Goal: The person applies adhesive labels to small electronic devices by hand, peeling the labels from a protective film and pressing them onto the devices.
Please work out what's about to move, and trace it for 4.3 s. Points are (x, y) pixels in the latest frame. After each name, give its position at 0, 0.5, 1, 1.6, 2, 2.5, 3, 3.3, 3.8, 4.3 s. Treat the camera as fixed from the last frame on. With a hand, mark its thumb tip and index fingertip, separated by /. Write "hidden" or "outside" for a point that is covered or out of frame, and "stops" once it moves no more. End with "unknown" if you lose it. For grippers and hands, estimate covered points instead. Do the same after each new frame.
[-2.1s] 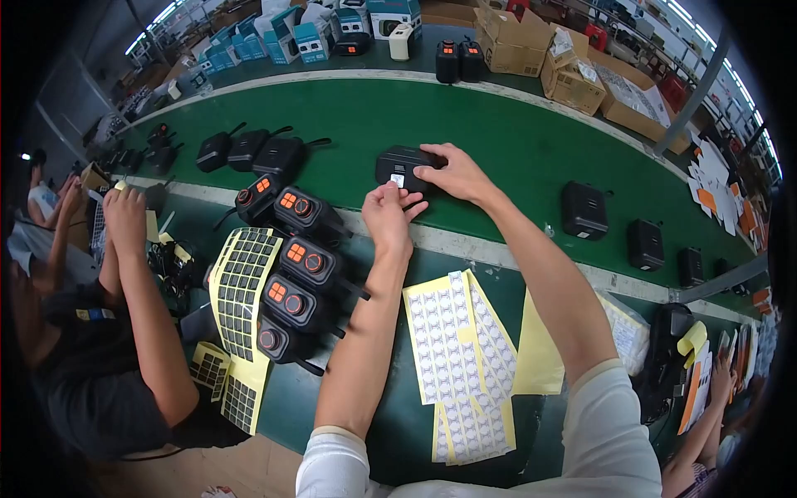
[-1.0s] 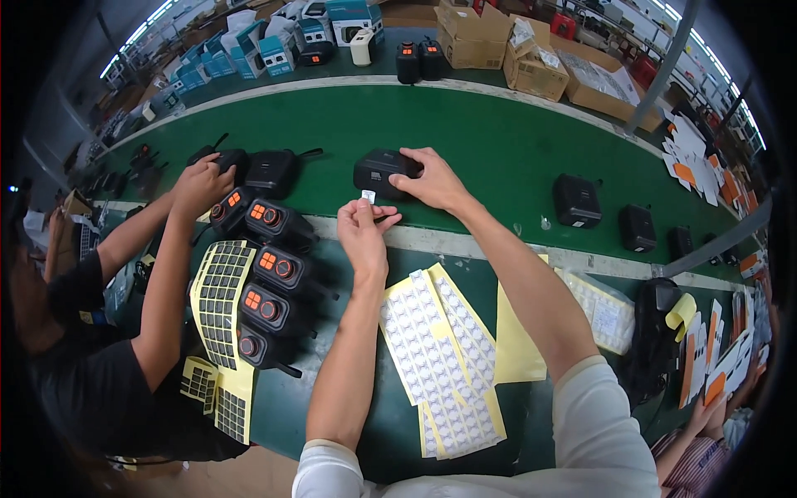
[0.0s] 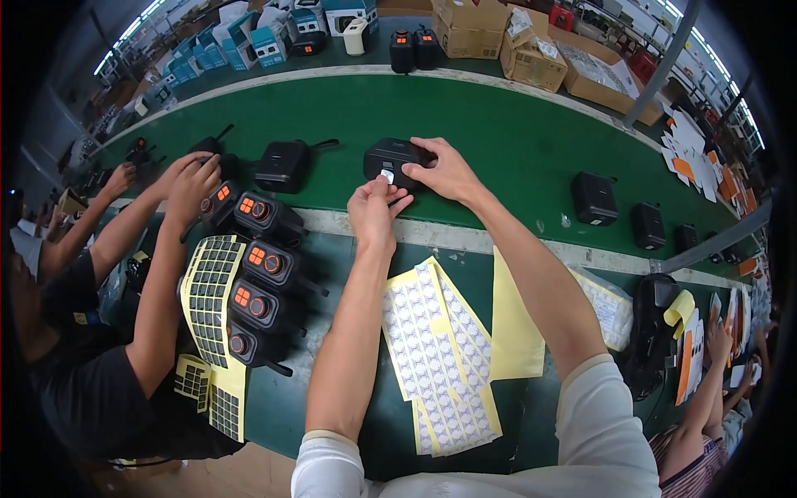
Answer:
black portable speaker: (394, 162) (410, 162) (432, 162) (480, 173) stops
black portable speaker: (283, 164) (283, 164) (283, 164) (283, 164) (340, 171) (359, 170) (369, 179) (370, 179) (381, 177) (448, 178)
yellow sheet of white labels: (422, 331) (422, 331) (422, 331) (423, 335) (423, 333) (414, 321) (414, 321) (414, 321) (414, 321) (425, 313)
small white label: (387, 176) (403, 176) (425, 181) (478, 196) stops
small white label: hidden hidden hidden hidden hidden (380, 210) (363, 194) (365, 194) (376, 195) (445, 204)
left hand: (382, 174)/(387, 179) (401, 171)/(397, 188) (400, 211)/(396, 211) (418, 278)/(413, 265) (402, 275)/(400, 271) (364, 216)/(365, 220) (354, 193)/(359, 198) (359, 192)/(362, 198) (367, 196)/(355, 202) (388, 274)/(379, 271)
right hand: (405, 169)/(415, 140) (420, 170)/(428, 142) (435, 174)/(437, 136) (460, 161)/(443, 155) (329, 198)/(344, 146) (351, 179)/(363, 144) (379, 180)/(381, 154) (382, 181)/(384, 153) (393, 187)/(395, 151) (412, 281)/(405, 253)

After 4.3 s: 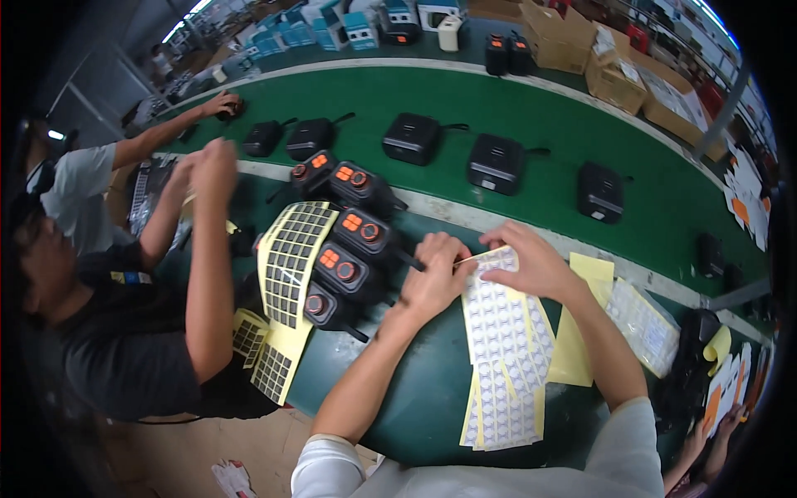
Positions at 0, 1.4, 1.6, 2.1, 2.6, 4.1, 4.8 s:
black portable speaker: (412, 137) (412, 137) (412, 137) (412, 137) (412, 137) (506, 160) (529, 157)
yellow sheet of white labels: (497, 305) (488, 311) (493, 307) (506, 303) (499, 295) (499, 295) (503, 289)
small white label: hidden hidden hidden (489, 255) (473, 196) (496, 187) (566, 207)
left hand: (469, 263)/(461, 258) (458, 258)/(453, 252) (456, 256)/(453, 251) (463, 259)/(461, 256) (461, 202)/(461, 205) (473, 181)/(466, 189) (455, 182)/(459, 188)
right hand: (491, 272)/(489, 244) (491, 263)/(499, 265) (496, 259)/(503, 261) (502, 259)/(512, 264) (518, 229)/(521, 212) (504, 181)/(510, 144) (488, 234)/(487, 224)

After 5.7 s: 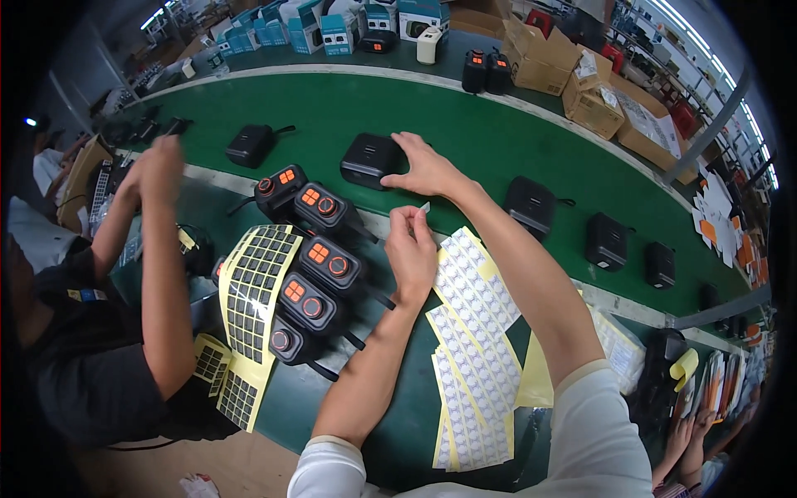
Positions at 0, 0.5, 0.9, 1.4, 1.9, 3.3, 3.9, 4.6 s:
black portable speaker: (371, 161) (424, 182) (448, 191) (445, 192) (445, 191) (477, 186) (555, 200) (555, 200)
yellow sheet of white labels: (474, 284) (466, 271) (474, 274) (477, 272) (483, 273) (480, 285) (468, 296) (470, 247)
small white label: (425, 208) (413, 199) (429, 203) (425, 205) (426, 206) (454, 203) hidden hidden
left hand: (420, 211)/(419, 216) (405, 200)/(408, 204) (420, 202)/(423, 208) (416, 203)/(418, 212) (416, 204)/(419, 215) (424, 205)/(420, 210) (414, 204)/(414, 201) (435, 207)/(429, 204)
right hand: (387, 180)/(398, 133) (436, 190)/(443, 164) (452, 208)/(462, 177) (445, 216)/(461, 178) (444, 214)/(461, 179) (473, 207)/(490, 168) (461, 240)/(458, 226) (461, 207)/(471, 216)

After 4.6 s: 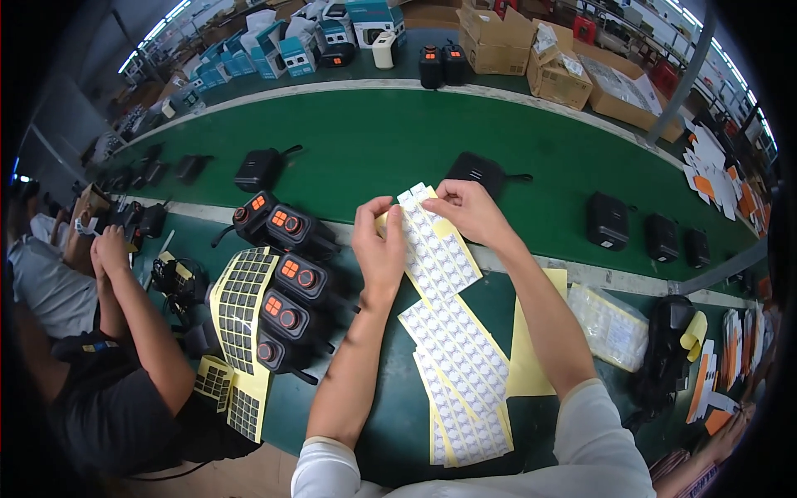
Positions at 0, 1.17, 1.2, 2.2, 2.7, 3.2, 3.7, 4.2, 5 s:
black portable speaker: (259, 169) (259, 169) (259, 169) (278, 171) (393, 161) (456, 182) (448, 192) (508, 188) (528, 187)
yellow sheet of white labels: (433, 243) (410, 284) (410, 284) (410, 284) (415, 295) (429, 293) (432, 280) (436, 318) (487, 413)
small white label: (405, 197) (384, 204) (385, 203) (366, 209) (385, 209) (417, 209) (407, 213) (426, 187) (431, 173)
small white label: hidden hidden hidden hidden (529, 320) (535, 335) (531, 338) (530, 333) (523, 328)
left hand: (397, 209)/(392, 207) (378, 210)/(378, 211) (379, 210)/(379, 211) (365, 218)/(362, 217) (381, 214)/(381, 216) (409, 211)/(410, 215) (402, 213)/(401, 221) (444, 233)/(439, 236) (528, 337)/(508, 337)
right hand: (424, 204)/(437, 212) (434, 203)/(437, 219) (433, 195)/(435, 207) (308, 196)/(318, 143) (422, 210)/(435, 154) (439, 207)/(450, 176) (428, 217)/(442, 179) (442, 196)/(458, 169) (450, 185)/(464, 164)

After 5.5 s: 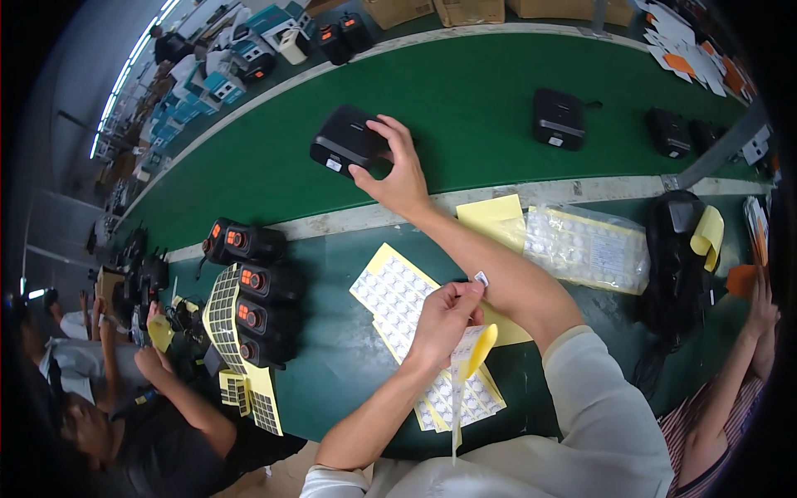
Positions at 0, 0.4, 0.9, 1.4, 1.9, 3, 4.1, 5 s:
black portable speaker: (350, 141) (327, 141) (286, 176) (281, 213) (276, 228) (273, 234) (279, 227) (274, 232)
yellow sheet of white labels: (468, 367) (460, 374) (397, 284) stops
small white label: (334, 164) (321, 184) (305, 212) (288, 243) hidden hidden hidden hidden
small white label: (481, 279) (461, 275) (307, 217) (290, 200) (293, 209) (295, 215) (295, 211) (301, 204)
left hand: (478, 285)/(484, 296) (456, 286)/(456, 288) (324, 227)/(316, 226) (330, 212)/(303, 203) (352, 214)/(305, 210) (351, 220)/(305, 216) (354, 220)/(306, 211) (351, 217)/(312, 206)
right hand: (354, 170)/(373, 122) (348, 180)/(362, 113) (359, 194)/(343, 136) (385, 211)/(376, 149) (376, 215)/(365, 188) (373, 195)/(371, 189) (369, 202)/(371, 198) (372, 194)/(373, 165)

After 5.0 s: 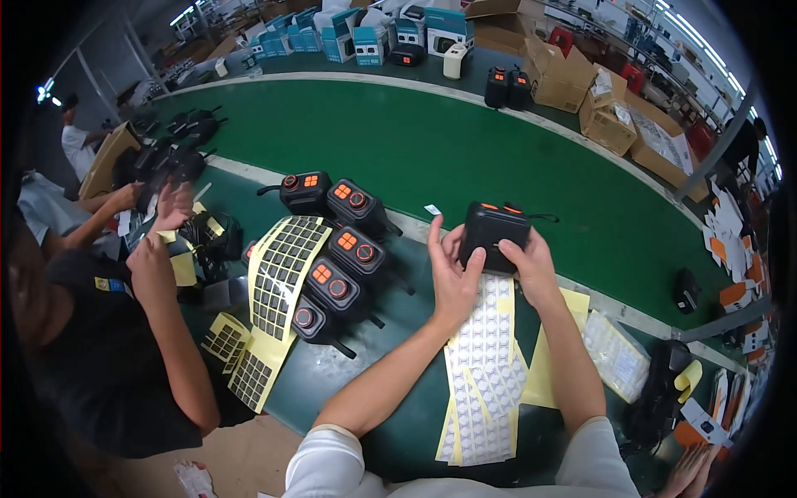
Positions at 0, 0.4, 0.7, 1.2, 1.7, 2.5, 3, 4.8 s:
black portable speaker: (494, 237) (515, 189) (515, 185) (530, 197) stops
small white label: hidden (507, 212) (514, 205) (527, 218) stops
small white label: (432, 209) (467, 229) (479, 233) (484, 233) (487, 236) (470, 235) (467, 235) hidden
left hand: (476, 249)/(436, 217) (465, 241)/(465, 242) (474, 242)/(472, 245) (476, 244)/(473, 245) (469, 243)/(469, 243) (466, 242)/(464, 242) (462, 241)/(464, 241) (464, 245)/(457, 235)
right hand: (500, 240)/(503, 216) (528, 179)/(527, 185) (531, 171)/(545, 183) (502, 226)/(500, 224) (489, 238)/(487, 242) (481, 240)/(479, 232) (488, 233)/(488, 235) (328, 194)/(326, 151)

